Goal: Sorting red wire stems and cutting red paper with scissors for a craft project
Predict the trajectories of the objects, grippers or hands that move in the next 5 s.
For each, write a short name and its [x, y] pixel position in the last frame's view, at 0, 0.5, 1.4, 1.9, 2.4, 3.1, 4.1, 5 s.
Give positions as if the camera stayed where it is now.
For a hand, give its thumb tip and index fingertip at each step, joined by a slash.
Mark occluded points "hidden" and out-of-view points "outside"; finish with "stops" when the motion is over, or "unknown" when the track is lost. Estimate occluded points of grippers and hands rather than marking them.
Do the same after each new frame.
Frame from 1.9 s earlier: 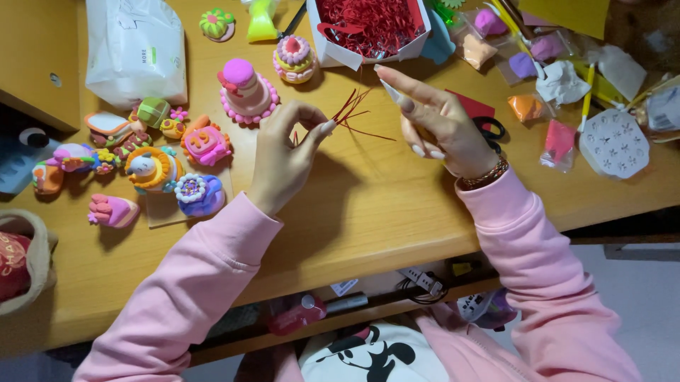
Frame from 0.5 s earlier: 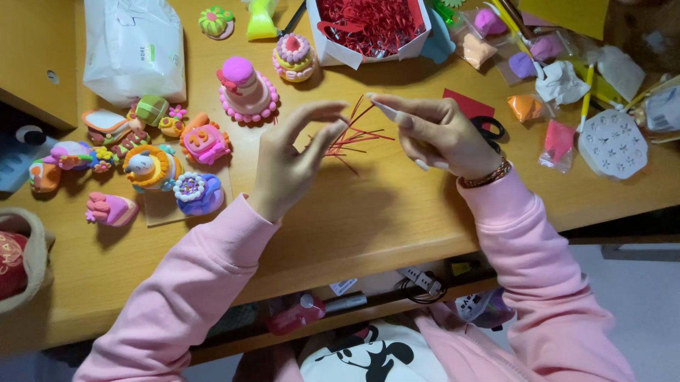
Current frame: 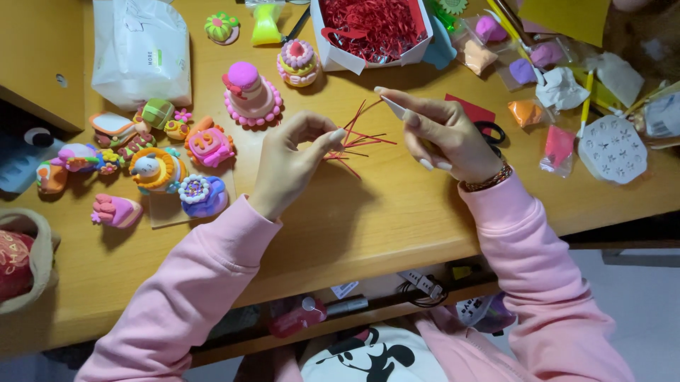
yellow sculpting tool with white tip: [398, 110] [383, 106] [364, 143] [453, 57] [461, 55] [436, 66] [414, 85] [419, 89]
bunch of thin red strips: [348, 146] [348, 146] [348, 146] [348, 146] [348, 146] [355, 148] [350, 133] [349, 144]
thin red strip: [362, 111] [358, 110] [349, 131] hidden hidden hidden hidden hidden
left hand: [341, 133]/[339, 132] [345, 136]/[343, 132] [342, 136]/[338, 136] [376, 26]/[365, 32] outside [337, 164]/[331, 123] [342, 119]/[333, 121] [339, 115]/[342, 109]
right hand: [408, 119]/[384, 89] [388, 115]/[374, 86] [369, 144]/[349, 115] [450, 71]/[454, 32] [461, 66]/[467, 27] [434, 80]/[436, 42] [417, 96]/[406, 58] [428, 98]/[410, 67]

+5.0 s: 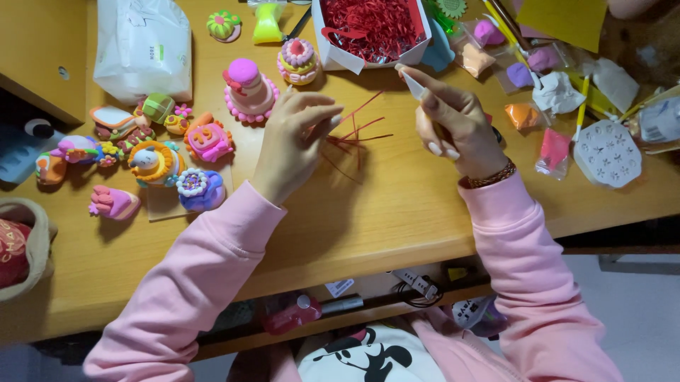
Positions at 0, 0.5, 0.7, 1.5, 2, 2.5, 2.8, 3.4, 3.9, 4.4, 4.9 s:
yellow sculpting tool with white tip: [416, 90] [408, 98] [404, 97] [366, 126] [369, 121] [429, 69] [427, 72] [414, 81] [399, 92] [361, 145] [380, 116]
thin red strip: [360, 107] [367, 106] [362, 101] [349, 118] [353, 114] hidden hidden hidden hidden hidden hidden
left hand: [337, 114]/[341, 108] [347, 126]/[346, 124] [343, 121]/[338, 122] [348, 124]/[345, 121] [350, 127]/[348, 123] outside outside [309, 146]/[310, 136] [339, 130]/[327, 124] [360, 114]/[355, 111] [340, 133]/[338, 129]
right hand: [425, 98]/[408, 68] [418, 105]/[400, 76] [410, 111]/[391, 73] [376, 129]/[358, 102] [375, 124]/[361, 96] [425, 80]/[426, 46] [425, 83]/[423, 48] [413, 92]/[409, 59] [402, 102]/[394, 71] [367, 147]/[345, 125] [391, 123]/[369, 99]

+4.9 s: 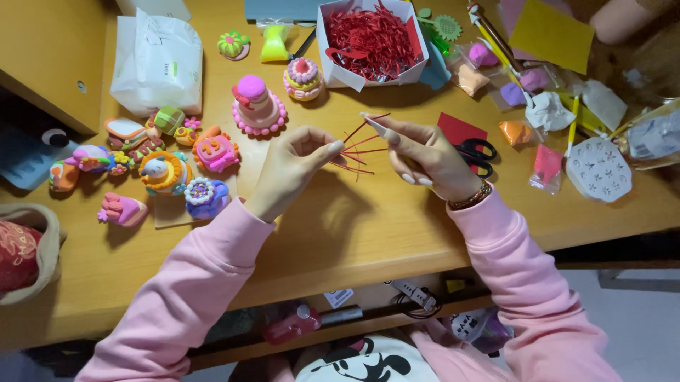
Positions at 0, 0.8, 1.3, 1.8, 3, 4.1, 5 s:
yellow sculpting tool with white tip: [380, 129] [361, 153] [423, 94] [440, 84] [389, 117] [401, 111] [377, 135]
bunch of thin red strips: [353, 155] [353, 155] [353, 155] [353, 155] [338, 142] [347, 158] [347, 158]
left hand: [342, 145]/[341, 142] [340, 145]/[337, 147] [366, 73]/[359, 79] unknown
right hand: [391, 137]/[370, 114] [368, 157]/[348, 129] [423, 106]/[422, 73] [439, 99]/[440, 65] [397, 123]/[380, 94] [410, 120]/[393, 92] [385, 141]/[363, 109]

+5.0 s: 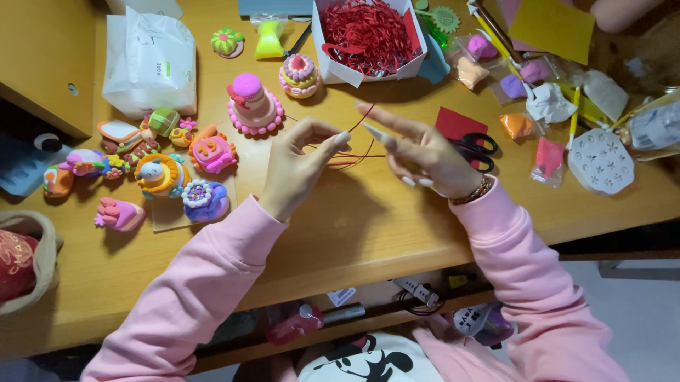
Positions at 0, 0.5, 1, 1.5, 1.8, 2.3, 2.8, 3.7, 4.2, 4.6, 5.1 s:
yellow sculpting tool with white tip: [377, 134] [375, 132] [381, 123] [421, 87] [422, 90] [432, 88] [419, 95] [411, 112] [394, 123] [405, 104] [403, 104]
bunch of thin red strips: [348, 158] [348, 158] [348, 158] [348, 158] [348, 158] [355, 153] [360, 148] [343, 136] [358, 152] stops
thin red strip: [362, 118] [350, 133] [348, 133] [362, 106] hidden hidden hidden hidden hidden hidden hidden
thin red strip: hidden hidden hidden hidden hidden hidden hidden [374, 112] [369, 120] [372, 116] [356, 134]
left hand: [347, 137]/[347, 135] [345, 134]/[344, 132] [345, 134]/[344, 133] [361, 101]/[354, 105] [344, 6]/[346, 7] [389, 138]/[378, 117] [352, 145]/[346, 144] [341, 122]/[346, 116] [353, 130]/[350, 131] stops
right hand: [386, 140]/[363, 108] [382, 139]/[369, 102] [387, 133]/[378, 93] [419, 102]/[420, 67] [421, 103]/[419, 69] [431, 102]/[430, 66] [421, 108]/[414, 73] [420, 119]/[402, 94] [402, 132]/[383, 106] [406, 116]/[395, 84] [407, 117]/[398, 81]

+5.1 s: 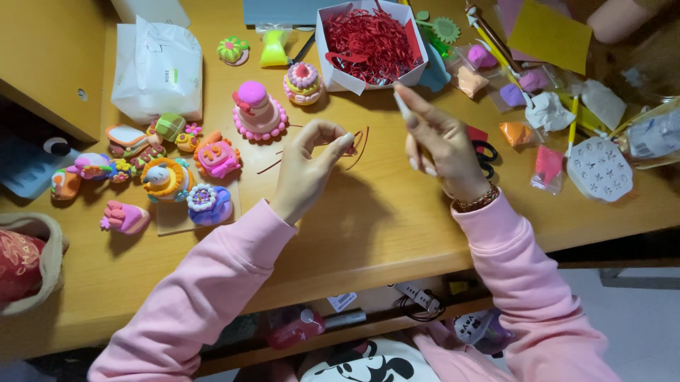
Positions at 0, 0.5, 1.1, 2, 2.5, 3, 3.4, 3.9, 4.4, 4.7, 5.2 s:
yellow sculpting tool with white tip: [404, 108] [391, 122] [434, 87] [421, 97] [414, 100] [391, 127] [409, 114] [397, 127] [414, 99] [376, 139] [437, 85]
bunch of thin red strips: [360, 152] [360, 152] [360, 152] [360, 152] [356, 149] [364, 134] [355, 139] [355, 158] stops
thin red strip: hidden hidden hidden hidden hidden [367, 121] [375, 119] [373, 128] [366, 136] [361, 126] hidden
left hand: [352, 136]/[350, 136] [352, 135]/[350, 134] [376, 13]/[365, 22] [338, 161]/[323, 122] [345, 149]/[331, 141] [353, 129]/[345, 132] [346, 132]/[341, 130] [360, 138]/[356, 138] [358, 133]/[356, 134] [359, 134]/[357, 135] [384, 25]/[377, 32]
right hand: [407, 121]/[399, 86] [397, 132]/[388, 96] [432, 100]/[433, 66] [422, 108]/[420, 76] [416, 112]/[411, 83] [400, 135]/[380, 103] [418, 123]/[400, 93] [408, 136]/[387, 106] [413, 113]/[407, 82] [383, 142]/[371, 113] [436, 99]/[435, 65]

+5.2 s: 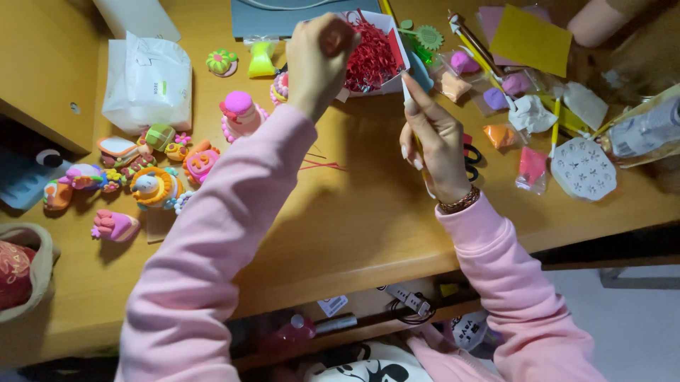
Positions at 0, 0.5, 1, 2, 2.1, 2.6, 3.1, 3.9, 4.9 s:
yellow sculpting tool with white tip: [407, 93] [403, 103] [389, 110] [378, 121] [389, 116] [372, 135] [371, 137] [367, 127] [426, 89]
bunch of thin red strips: [322, 164] [322, 164] [327, 189] [330, 176] stops
left hand: [357, 38]/[350, 44] [318, 116]/[342, 88] [318, 186]/[313, 163] [330, 146]/[323, 147] [327, 147]/[321, 148] [338, 156]/[337, 153] [329, 149]/[331, 149] [333, 152]/[333, 151] [373, 41]/[370, 43]
right hand: [407, 107]/[405, 75] [404, 114]/[401, 82] [390, 122]/[384, 92] [384, 132]/[369, 105] [396, 127]/[381, 99] [381, 143]/[362, 120] [378, 144]/[363, 111] [369, 136]/[360, 108] [425, 103]/[426, 69]

